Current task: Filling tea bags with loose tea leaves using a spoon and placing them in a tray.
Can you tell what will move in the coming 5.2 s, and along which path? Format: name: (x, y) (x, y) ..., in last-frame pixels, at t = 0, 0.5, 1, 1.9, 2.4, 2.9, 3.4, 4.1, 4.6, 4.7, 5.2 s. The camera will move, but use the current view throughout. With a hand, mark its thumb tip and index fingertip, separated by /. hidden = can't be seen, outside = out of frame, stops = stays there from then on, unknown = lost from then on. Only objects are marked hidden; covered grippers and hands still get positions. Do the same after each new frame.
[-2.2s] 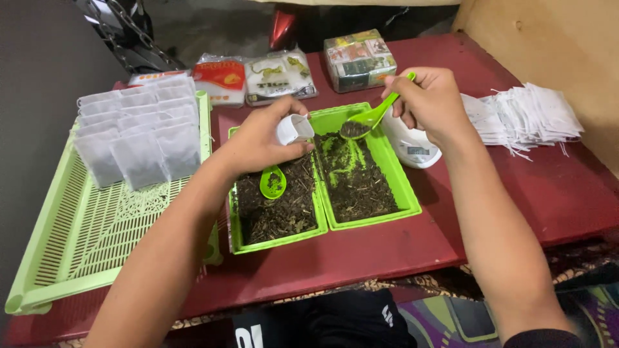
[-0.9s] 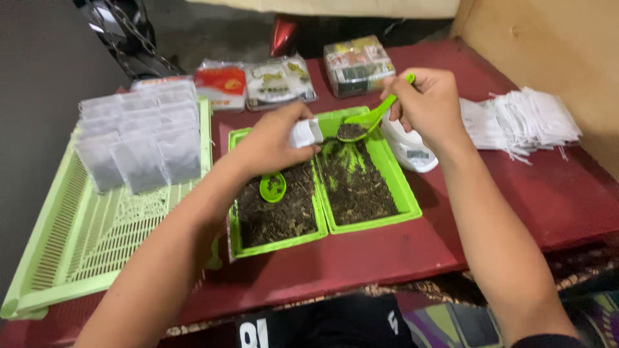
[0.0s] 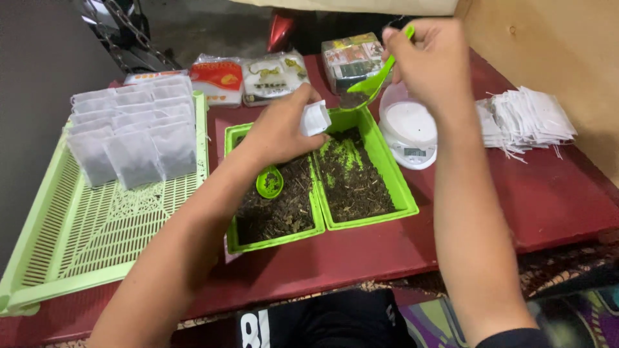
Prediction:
green plastic spoon: (371, 86) (367, 104) (361, 104) (350, 87) (351, 80) (348, 79) (348, 78) (352, 75) (361, 134) (365, 142) (345, 168)
white drawstring tea bag: (312, 121) (314, 132) (316, 132) (309, 123) (310, 121) (310, 122) (309, 120) (310, 120) (299, 107) stops
left hand: (324, 143)/(317, 105) (324, 152)/(317, 116) (328, 153)/(319, 120) (336, 135)/(323, 113) (337, 133)/(329, 109) (338, 133)/(329, 107) (337, 131)/(328, 107) (337, 131)/(326, 111) (324, 121)/(315, 99) (322, 119)/(313, 97) (320, 116)/(313, 96)
right hand: (384, 30)/(382, 58) (381, 55)/(393, 87) (373, 53)/(390, 88) (370, 50)/(370, 68) (371, 50)/(370, 65) (369, 52)/(370, 63) (369, 53)/(370, 66) (377, 47)/(378, 65) (353, 113)/(353, 121) (355, 127)/(357, 135) (328, 149)/(336, 166)

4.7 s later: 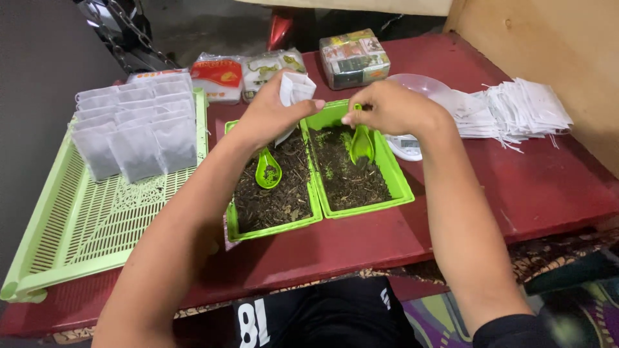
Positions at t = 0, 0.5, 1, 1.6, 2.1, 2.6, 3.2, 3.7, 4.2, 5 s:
green plastic spoon: (361, 132) (341, 159) (356, 110) (362, 68) (348, 69) (341, 67) (344, 63) (357, 70) (360, 146) (341, 129)
white drawstring tea bag: (295, 97) (294, 96) (296, 100) (305, 115) (309, 117) (308, 116) (307, 115) (308, 115) (307, 114) (303, 111)
left hand: (318, 110)/(309, 89) (316, 107)/(309, 88) (322, 113)/(311, 94) (328, 132)/(319, 112) (331, 134)/(327, 112) (331, 131)/(326, 112) (331, 127)/(325, 108) (330, 131)/(323, 111) (326, 132)/(326, 109) (327, 125)/(319, 105)
right hand: (351, 118)/(353, 126) (324, 140)/(333, 157) (358, 69)/(357, 90) (397, 23)/(386, 50) (377, 27)/(365, 54) (372, 30)/(360, 54) (377, 30)/(365, 48) (376, 32)/(373, 54) (345, 120)/(359, 131) (336, 95)/(343, 115)

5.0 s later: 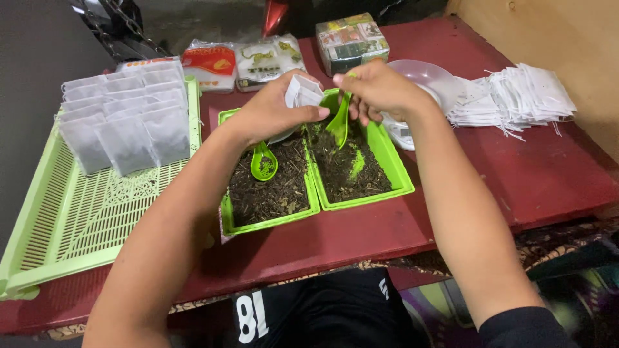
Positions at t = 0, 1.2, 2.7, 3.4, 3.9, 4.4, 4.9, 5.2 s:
green plastic spoon: (340, 117) (348, 55) (347, 85) (342, 148) (346, 129) (357, 84) (360, 61) (350, 56)
left hand: (326, 113)/(317, 91) (329, 121)/(323, 104) (328, 116)/(320, 97) (324, 116)/(323, 98) (327, 117)/(320, 98) (326, 117)/(318, 98) (326, 120)/(318, 103) (327, 120)/(319, 104)
right hand: (335, 81)/(342, 102) (384, 6)/(368, 35) (345, 59)/(348, 67) (336, 122)/(337, 131) (340, 98)/(342, 116) (372, 33)/(367, 58) (390, 14)/(380, 39) (384, 11)/(374, 35)

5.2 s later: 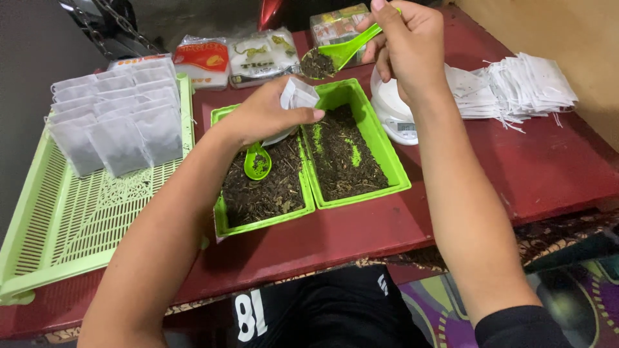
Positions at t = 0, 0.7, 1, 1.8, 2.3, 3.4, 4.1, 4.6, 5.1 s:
green plastic spoon: (342, 50) (333, 49) (328, 47) (331, 38) (334, 91) (343, 152) (354, 85) (346, 54) (335, 49)
right hand: (375, 2)/(366, 28) (366, 4)/(354, 30) (366, 5)/(351, 31) (373, 2)/(354, 22) (337, 75)/(334, 79) (323, 134)/(334, 144) (360, 35)/(360, 60) (373, 6)/(366, 32) (366, 6)/(355, 33)

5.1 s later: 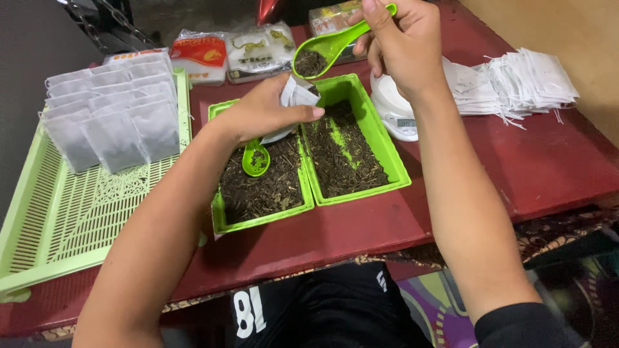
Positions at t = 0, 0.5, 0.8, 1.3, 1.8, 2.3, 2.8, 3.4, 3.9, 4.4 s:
green plastic spoon: (335, 42) (329, 38) (324, 32) (348, 11) (342, 122) (346, 100) (334, 114) stops
white drawstring tea bag: (296, 98) (294, 96) (289, 90) (282, 80) (282, 77) (281, 76) (278, 74) (316, 81) (319, 87) (333, 79)
left hand: (320, 114)/(310, 98) (320, 110)/(307, 95) (317, 97)/(305, 81) (311, 83)/(296, 66) (311, 90)/(291, 52) (312, 90)/(286, 48) (304, 83)/(282, 46) (325, 96)/(303, 57) (306, 72)/(302, 75) (300, 68)/(287, 102)
right hand: outside/(355, 26) (362, 6)/(348, 23) (354, 12)/(343, 16) outside/(387, 2) (339, 87)/(340, 97) (358, 55)/(358, 57) (306, 79)/(287, 68) (338, 48)/(326, 62) (347, 69)/(324, 73) (348, 72)/(339, 63)

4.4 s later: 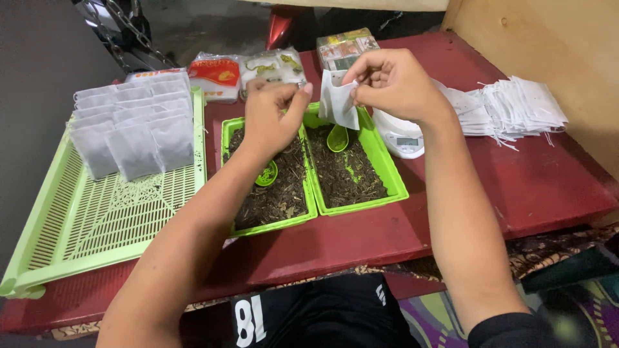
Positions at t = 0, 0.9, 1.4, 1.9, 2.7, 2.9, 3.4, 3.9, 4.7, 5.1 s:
white drawstring tea bag: (339, 100) (327, 89) (322, 85) (313, 84) (318, 52) (313, 53) (309, 61) (307, 66) (308, 59) (305, 61)
left hand: (309, 89)/(296, 119) (303, 77)/(299, 81) (334, 117)/(332, 96) (326, 108)/(324, 95) (309, 85)/(310, 87) (304, 85)/(302, 93) (304, 85)/(306, 83) (304, 84)/(304, 81) (308, 89)/(307, 78) (308, 90)/(310, 79)
right hand: (352, 94)/(344, 85) (351, 66)/(346, 38) (336, 68)/(334, 40) (333, 68)/(333, 40) (325, 79)/(324, 69) (319, 85)/(316, 79) (317, 89)/(313, 78) (316, 87)/(311, 75) (319, 85)/(320, 86) (315, 88)/(320, 91)

